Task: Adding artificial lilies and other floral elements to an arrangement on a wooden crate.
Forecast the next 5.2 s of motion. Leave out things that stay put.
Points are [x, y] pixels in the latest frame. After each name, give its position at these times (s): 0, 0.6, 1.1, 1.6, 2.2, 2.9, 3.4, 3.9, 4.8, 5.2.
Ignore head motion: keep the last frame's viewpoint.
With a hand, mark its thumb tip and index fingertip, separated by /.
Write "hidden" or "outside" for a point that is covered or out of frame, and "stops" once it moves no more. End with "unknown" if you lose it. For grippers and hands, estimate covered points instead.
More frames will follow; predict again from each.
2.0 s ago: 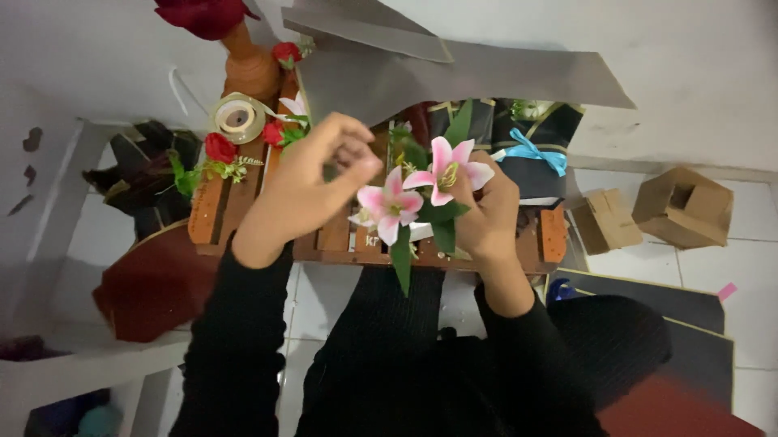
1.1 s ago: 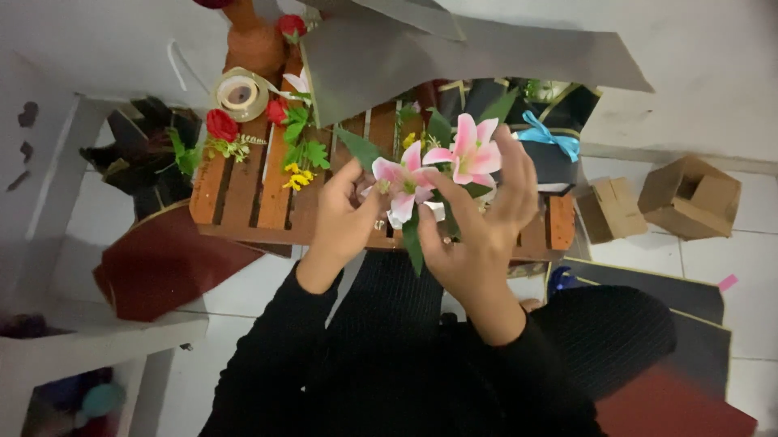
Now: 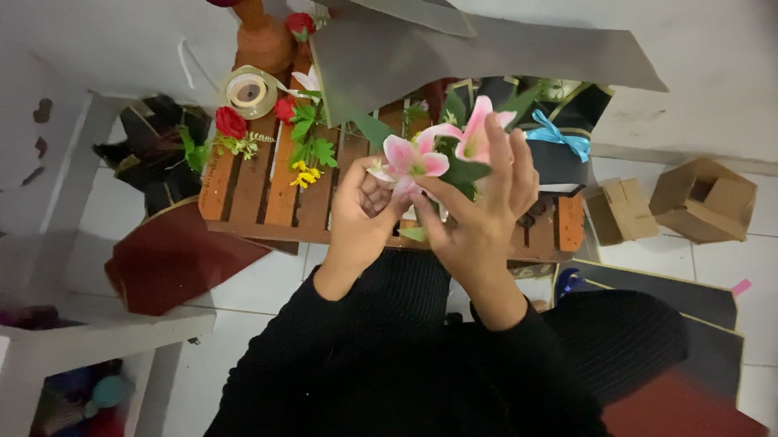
pink lily arrangement in white foam block: [435, 164] [436, 159] [423, 159] [424, 156] [429, 154] [428, 157] [423, 159] [422, 162] [413, 180] [421, 209]
left hand: [410, 199]/[394, 166] [380, 178]/[385, 184] [395, 187]/[389, 169] [377, 162]/[378, 172] [392, 175]/[394, 163] [386, 175]/[387, 163] [384, 172]/[385, 166] [386, 167]/[379, 170] [395, 203]/[391, 175] [383, 204]/[396, 176]
right hand: [419, 193]/[421, 176] [427, 188]/[414, 177] [417, 182]/[412, 183] [403, 182]/[421, 199] [419, 161]/[429, 175] [425, 175]/[428, 197] [421, 199]/[429, 213] [507, 169]/[503, 148] [428, 198]/[433, 181] [473, 156]/[489, 149]

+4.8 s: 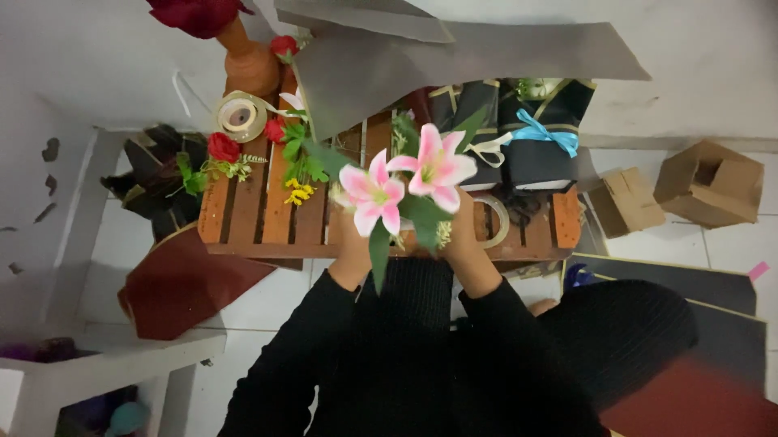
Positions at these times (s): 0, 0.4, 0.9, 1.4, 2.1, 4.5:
pink lily arrangement in white foam block: [405, 188] [415, 216] [401, 194] [314, 165] [340, 204] [255, 230]
large grey wrapping sheet: [459, 56] [459, 56] [459, 56] [459, 56] [446, 18] [473, 67]
red rose with leafy stem: [284, 47] [284, 47] [284, 47] [284, 47] [284, 47] [325, 58]
red rose with green sprigs: hidden hidden hidden hidden [299, 62] [321, 92]
left hand: [389, 212]/[383, 185] [378, 214]/[388, 186] [391, 225]/[391, 207] [341, 202]/[317, 180] [340, 224]/[322, 206] [309, 253]/[310, 253]
right hand: [420, 205]/[424, 188] [463, 160]/[476, 153] [417, 181]/[437, 153] [391, 178]/[387, 153] [384, 63]/[361, 2] [329, 109]/[352, 77]

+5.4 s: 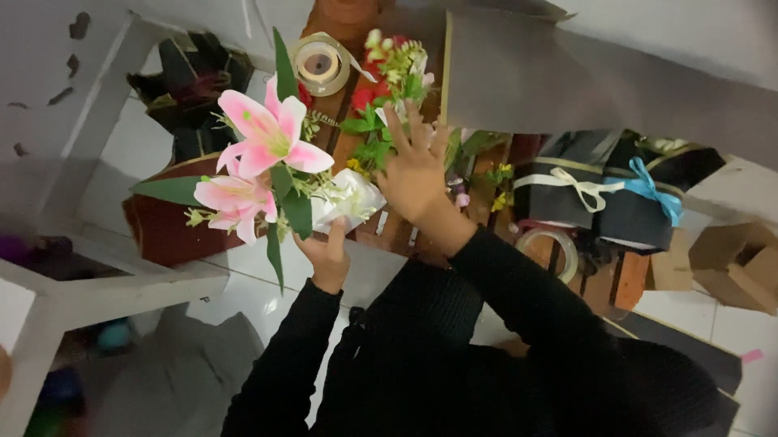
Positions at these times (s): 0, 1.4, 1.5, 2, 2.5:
pink lily arrangement in white foam block: [289, 180] [401, 141] [396, 136] [418, 155] [434, 152]
red rose with leafy stem: [391, 55] [433, 22] [489, 16] [527, 172] [537, 213]
left hand: [343, 220]/[308, 198] [403, 205]/[384, 171] [407, 203]/[384, 171] [423, 221]/[395, 182] [528, 233]/[538, 230]
right hand: [376, 167]/[395, 167] [534, 121]/[516, 114] [540, 141]/[519, 137] [511, 244]/[506, 239] [495, 264]/[490, 254]

